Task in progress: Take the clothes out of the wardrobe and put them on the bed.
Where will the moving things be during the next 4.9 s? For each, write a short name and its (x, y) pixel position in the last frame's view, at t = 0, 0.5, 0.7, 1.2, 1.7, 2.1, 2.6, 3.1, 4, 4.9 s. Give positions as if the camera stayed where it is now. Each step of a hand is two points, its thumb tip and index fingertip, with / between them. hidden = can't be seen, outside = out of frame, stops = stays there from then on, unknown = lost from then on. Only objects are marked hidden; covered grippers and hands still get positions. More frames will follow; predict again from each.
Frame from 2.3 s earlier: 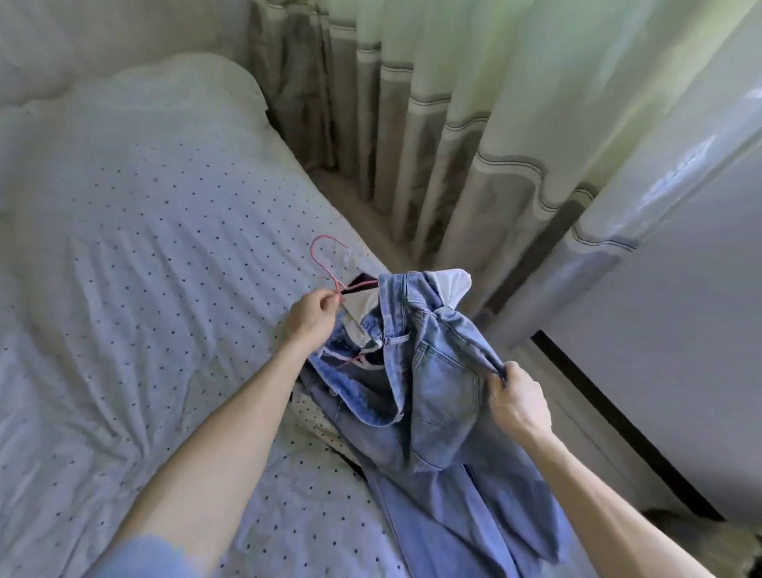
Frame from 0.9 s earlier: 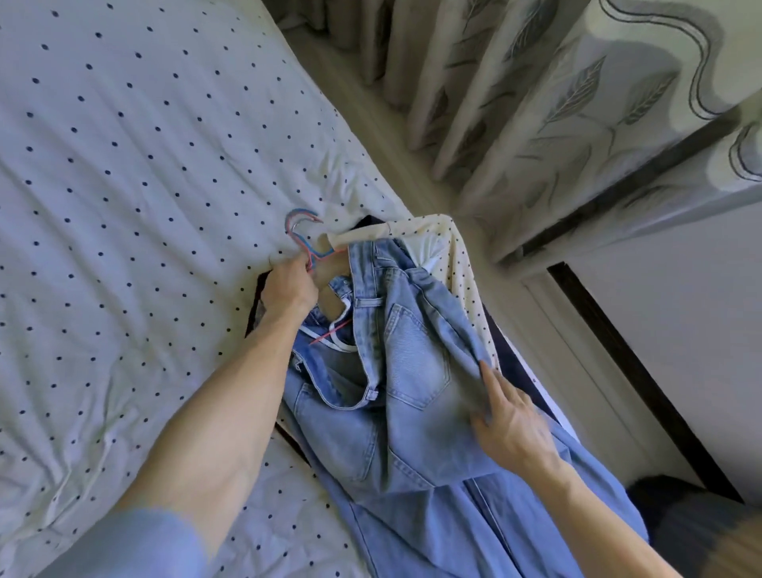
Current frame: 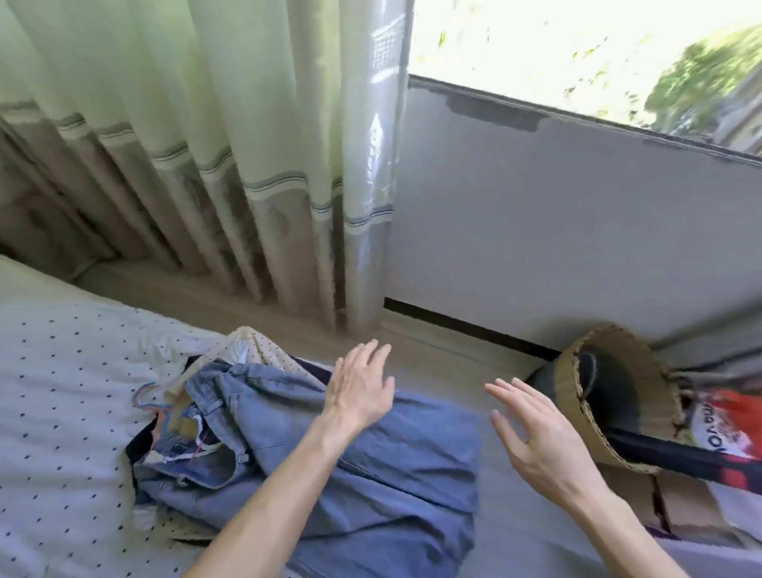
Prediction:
left hand: (390, 372)/(384, 337) outside outside unknown
right hand: (494, 419)/(488, 391) outside unknown

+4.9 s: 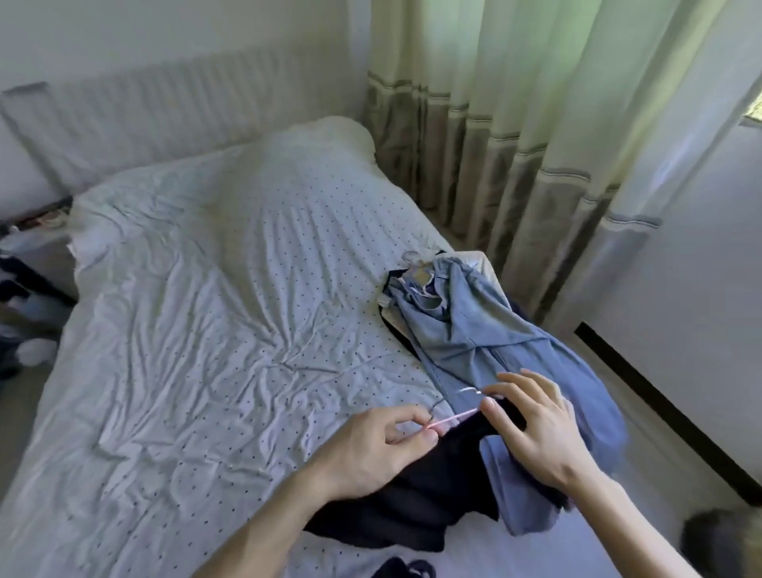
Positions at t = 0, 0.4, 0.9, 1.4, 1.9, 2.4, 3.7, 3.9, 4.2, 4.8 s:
plain black top on a thin pink hanger: (423, 495) (350, 468) (357, 416) (348, 381) (348, 389) (341, 409) hidden hidden hidden hidden
left hand: (435, 431)/(440, 433) (337, 353)/(349, 358) (323, 291)/(329, 295) (302, 267)/(307, 263) (321, 291)/(323, 290) (324, 309)/(321, 308) outside unknown
right hand: (488, 403)/(480, 395) (443, 369)/(443, 376) (421, 368)/(420, 370) (387, 320)/(391, 320) (380, 358)/(389, 335) (382, 369)/(388, 345) unknown

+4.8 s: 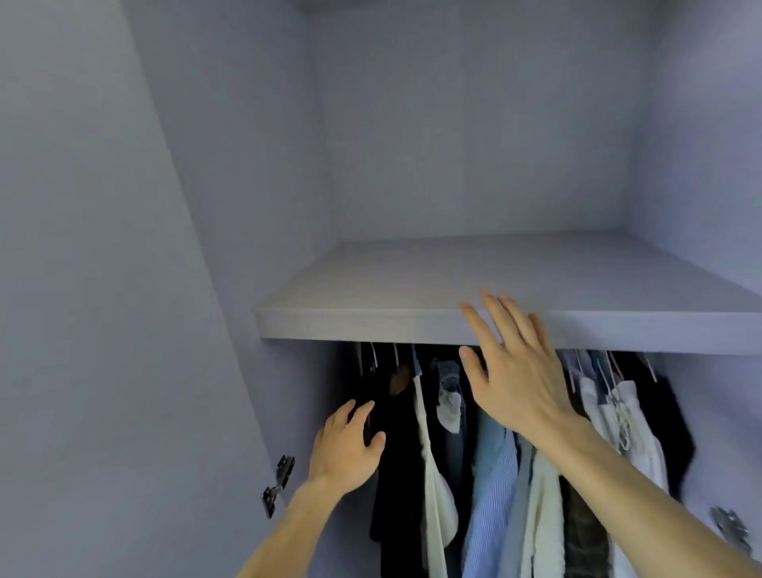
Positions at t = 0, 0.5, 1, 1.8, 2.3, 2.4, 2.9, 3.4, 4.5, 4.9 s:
black butterfly T-shirt on a light blue hanger: (381, 459) (387, 465) (367, 463) (366, 472) outside outside hidden hidden hidden hidden
left hand: (381, 430)/(369, 397) (388, 399)/(367, 390) (363, 372)/(357, 367) (342, 414)/(342, 397) outside outside unknown
right hand: (471, 346)/(474, 305) (460, 322)/(460, 290) (460, 321)/(462, 291) (439, 377)/(441, 336) outside outside unknown

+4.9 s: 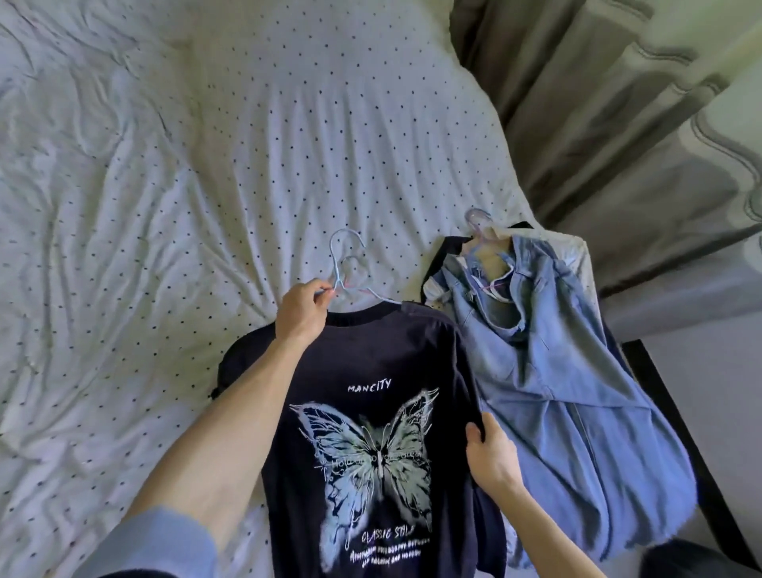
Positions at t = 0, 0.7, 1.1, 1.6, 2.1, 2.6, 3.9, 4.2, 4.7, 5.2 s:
black butterfly T-shirt on a light blue hanger: (369, 453) (369, 429) outside stops
left hand: (330, 290)/(331, 290) (338, 300)/(333, 297) (390, 338)/(387, 333) outside unknown
right hand: (475, 426)/(474, 436) (422, 439)/(443, 403) (488, 442)/(487, 414) outside unknown

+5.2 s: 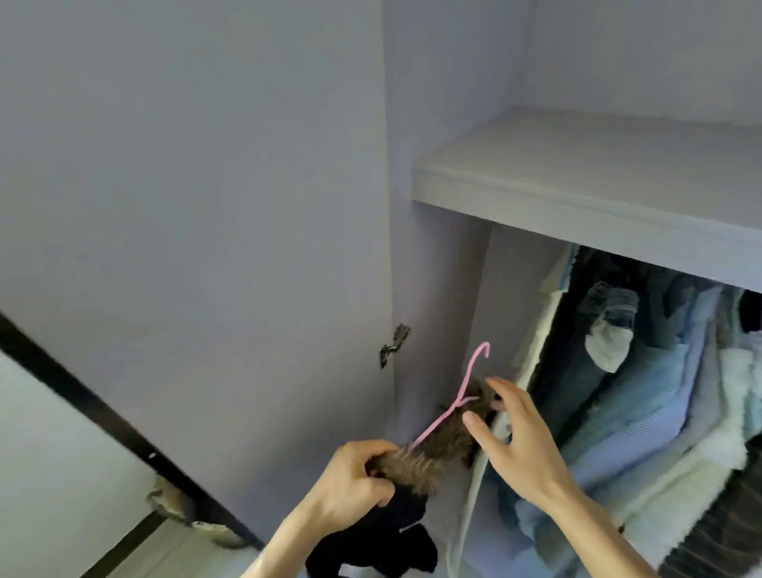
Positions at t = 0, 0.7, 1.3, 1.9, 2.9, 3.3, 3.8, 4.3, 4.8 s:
black fur-trimmed top on a pink hanger: (393, 518) outside hidden hidden hidden hidden hidden hidden hidden
left hand: (380, 500)/(404, 480) outside unknown
right hand: (468, 413)/(480, 377) outside unknown

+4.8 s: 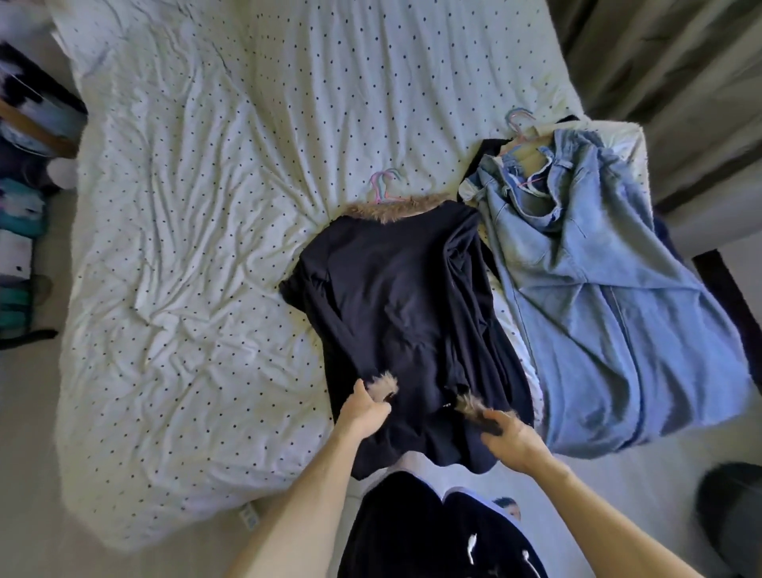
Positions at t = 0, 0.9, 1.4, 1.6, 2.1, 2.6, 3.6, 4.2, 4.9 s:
black fur-trimmed top on a pink hanger: (405, 328) hidden hidden hidden hidden hidden hidden hidden (445, 526)
left hand: (386, 406)/(359, 382) outside unknown

